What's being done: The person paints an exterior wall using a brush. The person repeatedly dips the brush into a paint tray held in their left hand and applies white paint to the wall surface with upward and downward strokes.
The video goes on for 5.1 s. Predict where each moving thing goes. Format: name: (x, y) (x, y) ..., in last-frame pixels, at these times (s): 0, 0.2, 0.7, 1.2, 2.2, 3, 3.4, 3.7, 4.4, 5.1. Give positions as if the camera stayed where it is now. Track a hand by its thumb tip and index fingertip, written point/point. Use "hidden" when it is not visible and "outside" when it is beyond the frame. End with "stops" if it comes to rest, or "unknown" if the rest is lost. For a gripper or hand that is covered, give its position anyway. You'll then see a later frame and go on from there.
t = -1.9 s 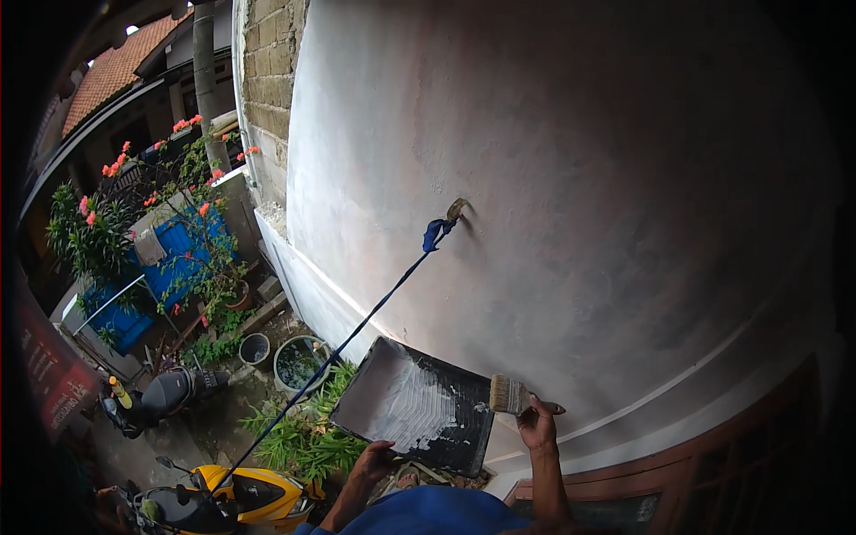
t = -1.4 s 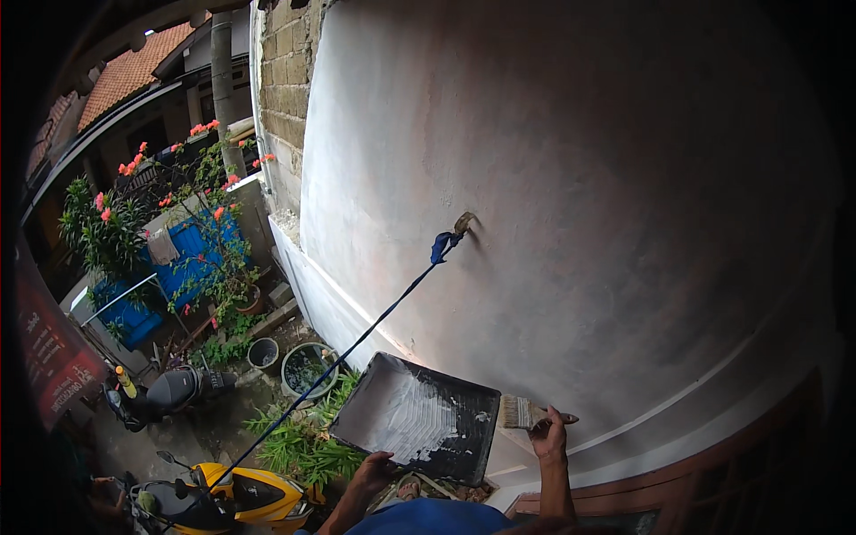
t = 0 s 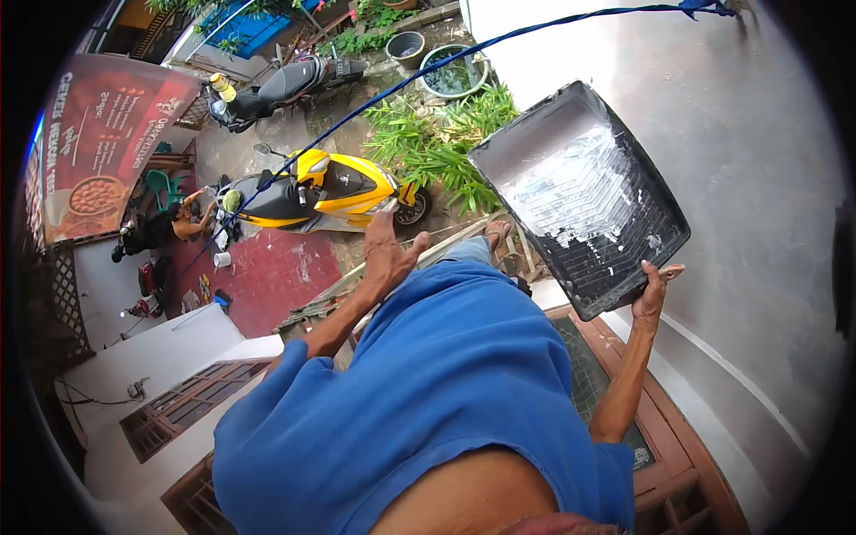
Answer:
black paint tray: (582, 201) (585, 202) (594, 190) (596, 189) (593, 200) (597, 182) (591, 177) (587, 174) (583, 233) (612, 264)
wooden-handled paintbrush: (667, 272) (671, 273) (674, 270) (682, 263) (677, 268) (678, 265) (675, 260) (673, 256) (680, 309) (639, 412)
left hand: (434, 244)/(412, 214) (364, 312)/(332, 291) (358, 307)/(321, 289) (353, 304)/(314, 309) (345, 325)/(302, 323) (361, 331)/(317, 331) (360, 338)/(317, 335) (355, 345)/(322, 354) (356, 333)/(319, 344) (343, 284)/(320, 283)
right hand: (645, 261)/(650, 249) (647, 263)/(644, 252) (655, 257)/(650, 246) stops

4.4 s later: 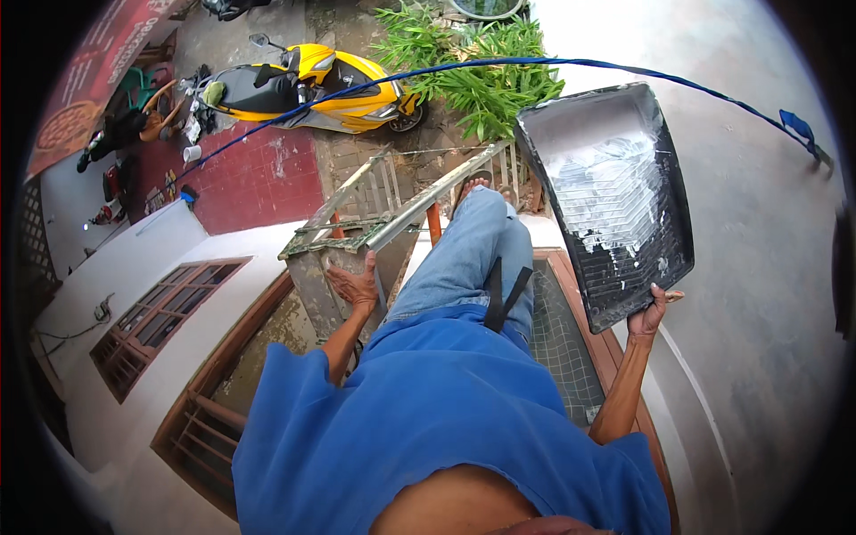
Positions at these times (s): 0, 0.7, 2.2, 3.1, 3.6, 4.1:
black paint tray: (609, 205) (636, 247) (659, 263) (649, 240) (650, 246) (660, 270)
wooden-handled paintbrush: (670, 296) (625, 366) (609, 358) (594, 340) (617, 362) (693, 382)
left hand: (374, 252)/(329, 260) (361, 198)/(333, 194) (605, 212)/(626, 216) (582, 212)/(605, 200) (584, 214)/(607, 201) (599, 243)/(621, 245)
right hand: (653, 285)/(649, 267) (624, 352)/(632, 333) (644, 359)/(635, 337) (603, 361)/(600, 345) (618, 372)/(622, 364) (693, 397)/(704, 383)

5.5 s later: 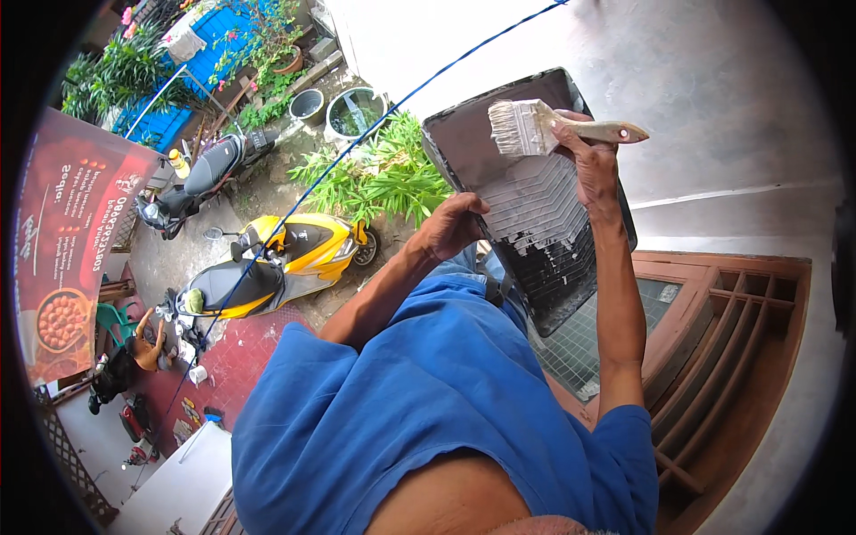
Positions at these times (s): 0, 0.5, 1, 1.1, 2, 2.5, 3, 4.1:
black paint tray: (528, 201) (531, 194) (531, 181) (539, 180) (512, 167) (517, 167) hidden (523, 167)
wooden-handled paintbrush: (555, 130) (587, 166) (651, 141) (695, 109) hidden hidden hidden hidden
left hand: (481, 206)/(503, 199) (475, 203)/(498, 204) (448, 200)/(452, 207) (445, 200)/(451, 208) (449, 227)/(467, 203) (439, 230)/(458, 201) unknown
right hand: (556, 128)/(556, 118) (610, 171)/(602, 167) (671, 143)/(660, 132) (716, 118)/(706, 103) unknown

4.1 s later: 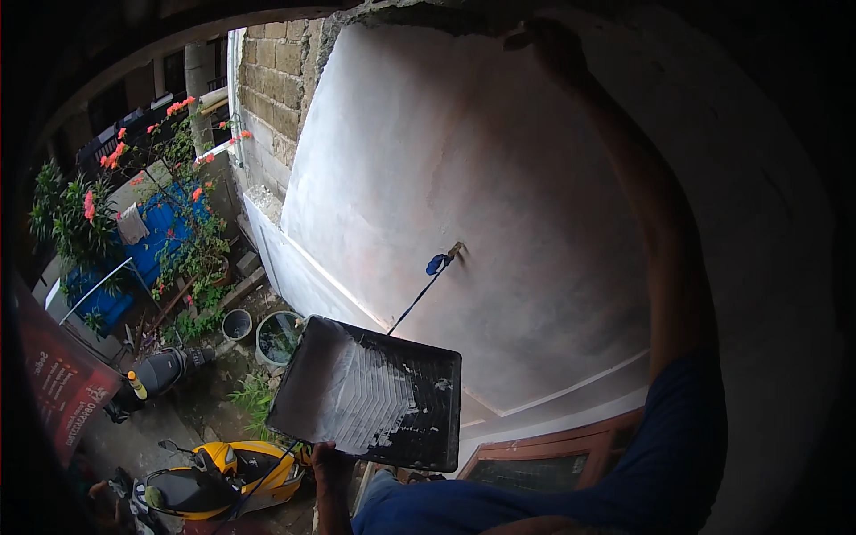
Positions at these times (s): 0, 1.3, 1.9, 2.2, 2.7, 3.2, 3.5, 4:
black paint tray: (369, 393) (354, 401) (367, 395) (376, 395) (388, 383) (382, 393) stops
wooden-handled paintbrush: (527, 36) (523, 97) (555, 111) (573, 119) (455, 300) (347, 343) (333, 369) (352, 363)
left hand: (324, 445)/(336, 428) (319, 444)/(332, 434) (330, 437)/(343, 426) (323, 442)/(337, 430) (333, 418)/(343, 421) (349, 419)/(354, 420) (345, 419)/(354, 417) (349, 416)/(364, 412)
right hand: (530, 33)/(526, 27) (538, 92)/(535, 70) (576, 105)/(572, 93) (567, 119)/(564, 112) (453, 299)/(449, 286) (346, 356)/(340, 345) (331, 373)/(326, 365) (353, 377)/(346, 365)

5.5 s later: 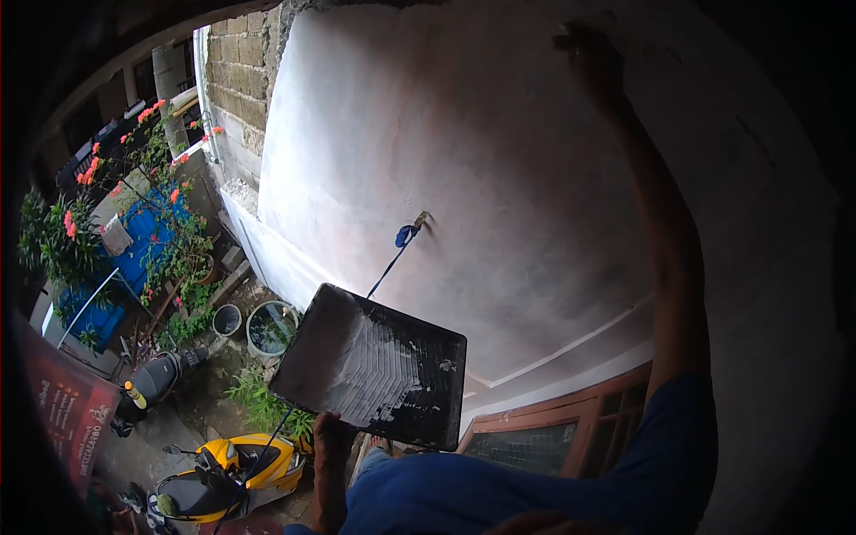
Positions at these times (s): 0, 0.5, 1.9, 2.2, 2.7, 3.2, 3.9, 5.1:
black paint tray: (373, 366) (372, 365) (371, 368) (367, 369) (370, 368) (360, 378) stops
wooden-handled paintbrush: (571, 40) (594, 32) (527, 86) (581, 76) (547, 89) (391, 304) (303, 378) (354, 324)
right hand: (567, 46)/(560, 35) (594, 38)/(591, 20) (525, 83)/(516, 62) (581, 80)/(575, 63) (532, 93)/(525, 79) (389, 306)/(384, 297) (308, 386)/(304, 381) (346, 326)/(345, 321)

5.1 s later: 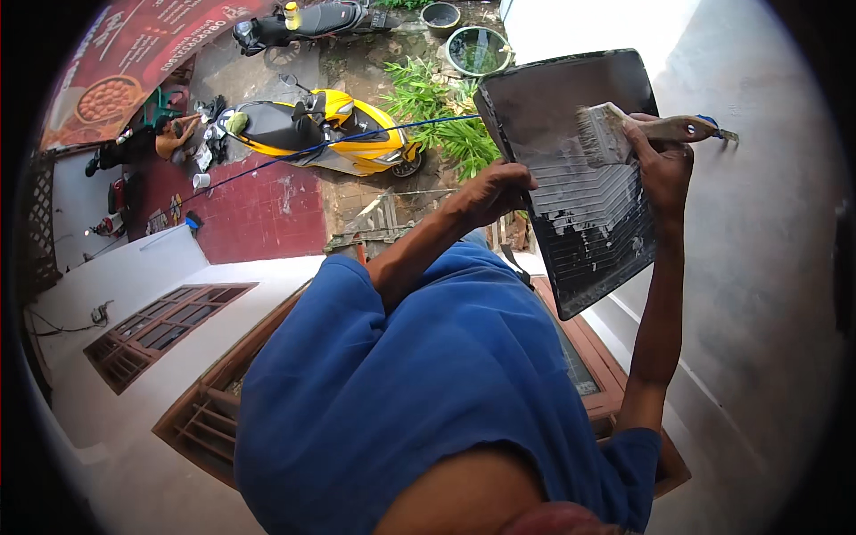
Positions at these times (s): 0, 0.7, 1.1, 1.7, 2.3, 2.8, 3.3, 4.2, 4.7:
black paint tray: (578, 178) (592, 184) (598, 188) (576, 175) (577, 176) (581, 175) (567, 154) (544, 153) (556, 152)
wooden-handled paintbrush: (635, 131) (571, 139) (573, 148) (606, 156) (611, 162) (626, 165) (652, 179) hidden hidden
left hand: (527, 173)/(532, 184) (538, 182)/(549, 186) (550, 191)/(550, 184) (538, 183)/(535, 190) (542, 183)/(536, 191) (537, 179)/(534, 186) (505, 171)/(513, 177) (469, 175)/(488, 171) (475, 177)/(492, 170)
right hand: (629, 123)/(629, 117) (566, 144)/(567, 132) (568, 151)/(568, 139) (602, 154)/(607, 142) (607, 163)/(611, 154) (645, 172)/(638, 163) (672, 187)/(664, 176) unknown

